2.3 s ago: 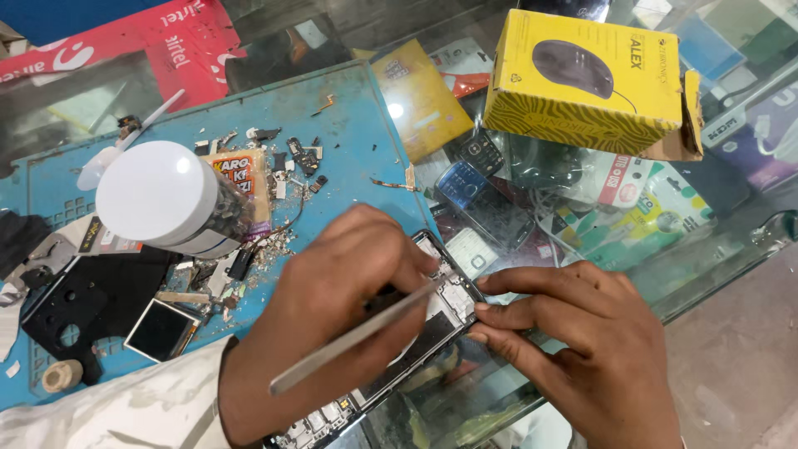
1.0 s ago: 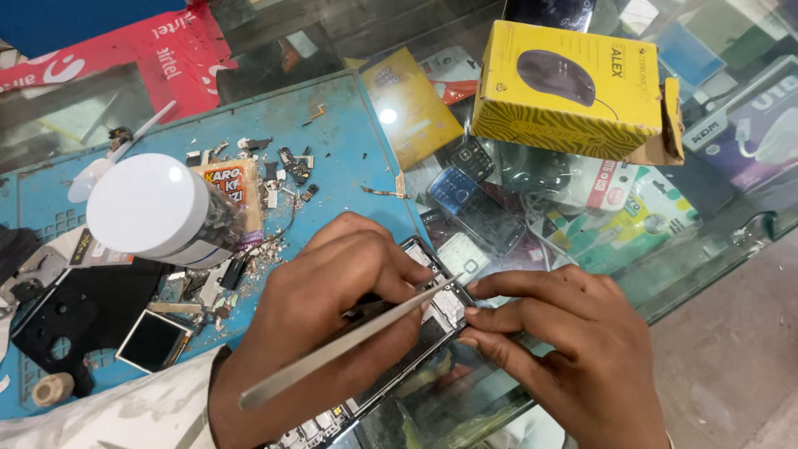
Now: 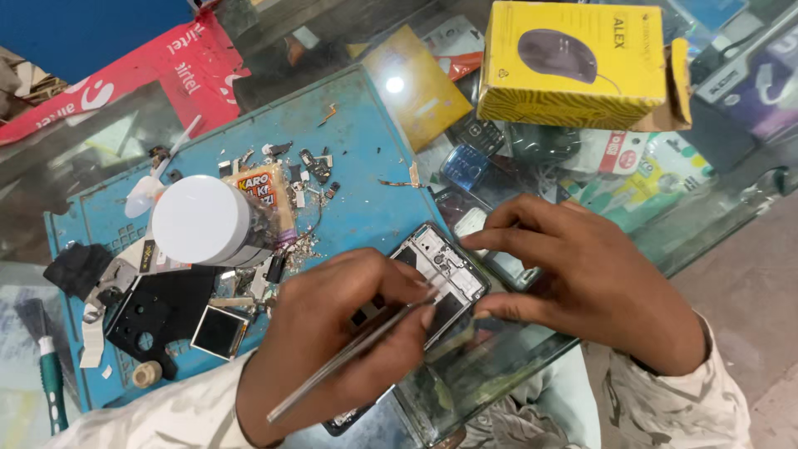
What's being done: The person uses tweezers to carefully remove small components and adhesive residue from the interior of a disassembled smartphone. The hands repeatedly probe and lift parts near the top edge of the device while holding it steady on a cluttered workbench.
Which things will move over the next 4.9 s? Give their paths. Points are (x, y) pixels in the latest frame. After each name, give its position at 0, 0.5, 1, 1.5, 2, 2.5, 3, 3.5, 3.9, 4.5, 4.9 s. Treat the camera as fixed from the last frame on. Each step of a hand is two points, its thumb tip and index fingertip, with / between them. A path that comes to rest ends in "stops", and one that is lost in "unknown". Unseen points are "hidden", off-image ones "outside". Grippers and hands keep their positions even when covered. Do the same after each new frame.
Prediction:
metal tweezers: (357, 350) (405, 330) (413, 318) (413, 314) (411, 311) (416, 305) (416, 304) (402, 309) (409, 311) stops
left hand: (421, 326)/(406, 304) (436, 325)/(418, 302) (431, 322)/(432, 295) (432, 321)/(425, 294) (431, 318)/(424, 288) (427, 315)/(419, 291) (430, 317)/(421, 293) (423, 310)/(403, 291) (428, 315)/(411, 297) (439, 323)/(423, 306) (432, 319)/(420, 299)
right hand: (482, 326)/(471, 251) (475, 312)/(472, 248) (470, 307)/(466, 248) (476, 306)/(470, 256) (476, 305)/(470, 256) (475, 300)/(471, 253) (474, 303)/(470, 256) (471, 304)/(476, 263) (472, 301)/(485, 268) stops

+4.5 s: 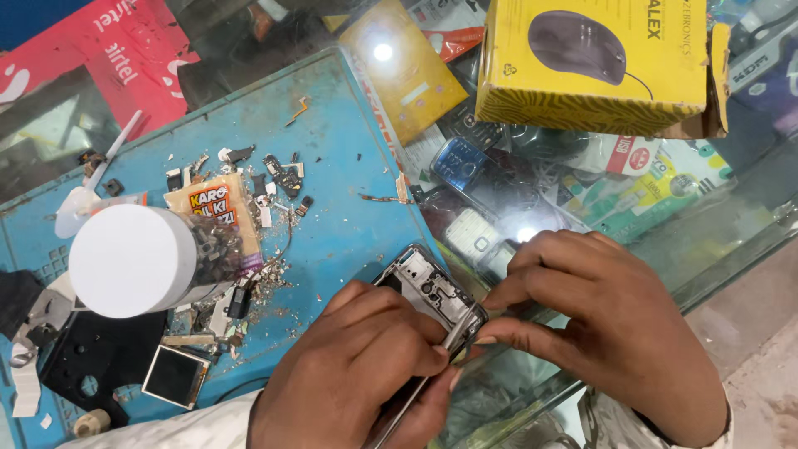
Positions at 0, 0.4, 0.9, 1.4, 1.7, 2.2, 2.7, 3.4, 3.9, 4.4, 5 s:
left hand: (450, 388)/(431, 374) (441, 379)/(427, 363) (441, 390)/(432, 379) (443, 391)/(429, 375) (444, 398)/(428, 384) (450, 393)/(432, 383) (448, 376)/(425, 360) (439, 373)/(421, 359) (452, 387)/(434, 375) (439, 381)/(432, 366) (434, 378)/(421, 361)

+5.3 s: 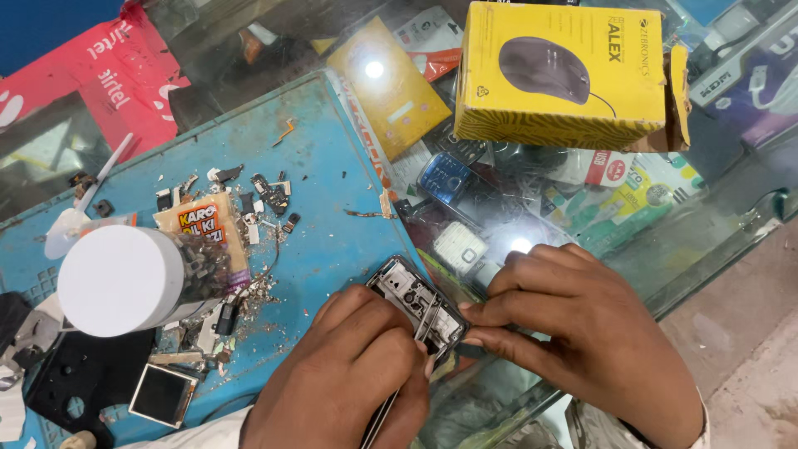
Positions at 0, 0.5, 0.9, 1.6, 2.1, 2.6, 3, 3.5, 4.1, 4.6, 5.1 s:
left hand: (422, 382)/(413, 361) (421, 374)/(413, 360) (416, 379)/(414, 357) (416, 377)/(420, 351) (421, 374)/(419, 346) (422, 375)/(422, 344) (424, 374)/(418, 347) (426, 374)/(416, 352) (426, 374)/(416, 351) (425, 375)/(417, 350) (423, 379)/(417, 358)

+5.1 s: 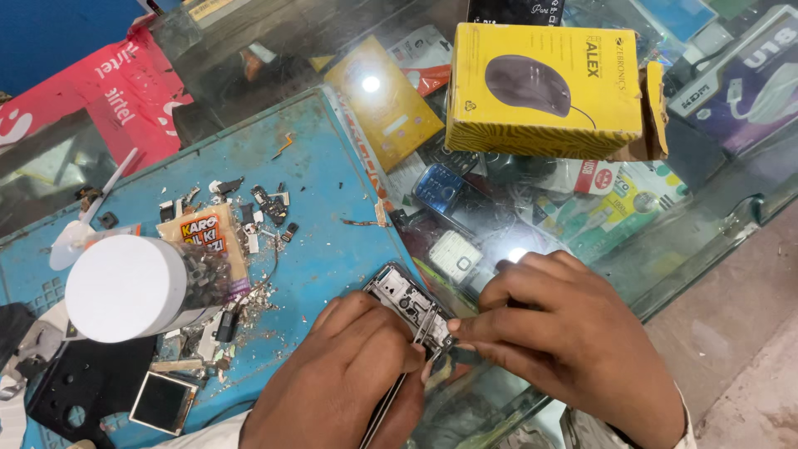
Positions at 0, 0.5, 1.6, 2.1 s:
metal tweezers: (397, 384) (386, 383) (385, 384) (364, 438)
left hand: (416, 382)/(410, 360) (409, 376)/(403, 353) (411, 377)/(401, 351) (409, 406)/(405, 385)
right hand: (475, 354)/(462, 330) (475, 356)/(466, 331) (474, 358)/(476, 338) (496, 362)/(508, 337)

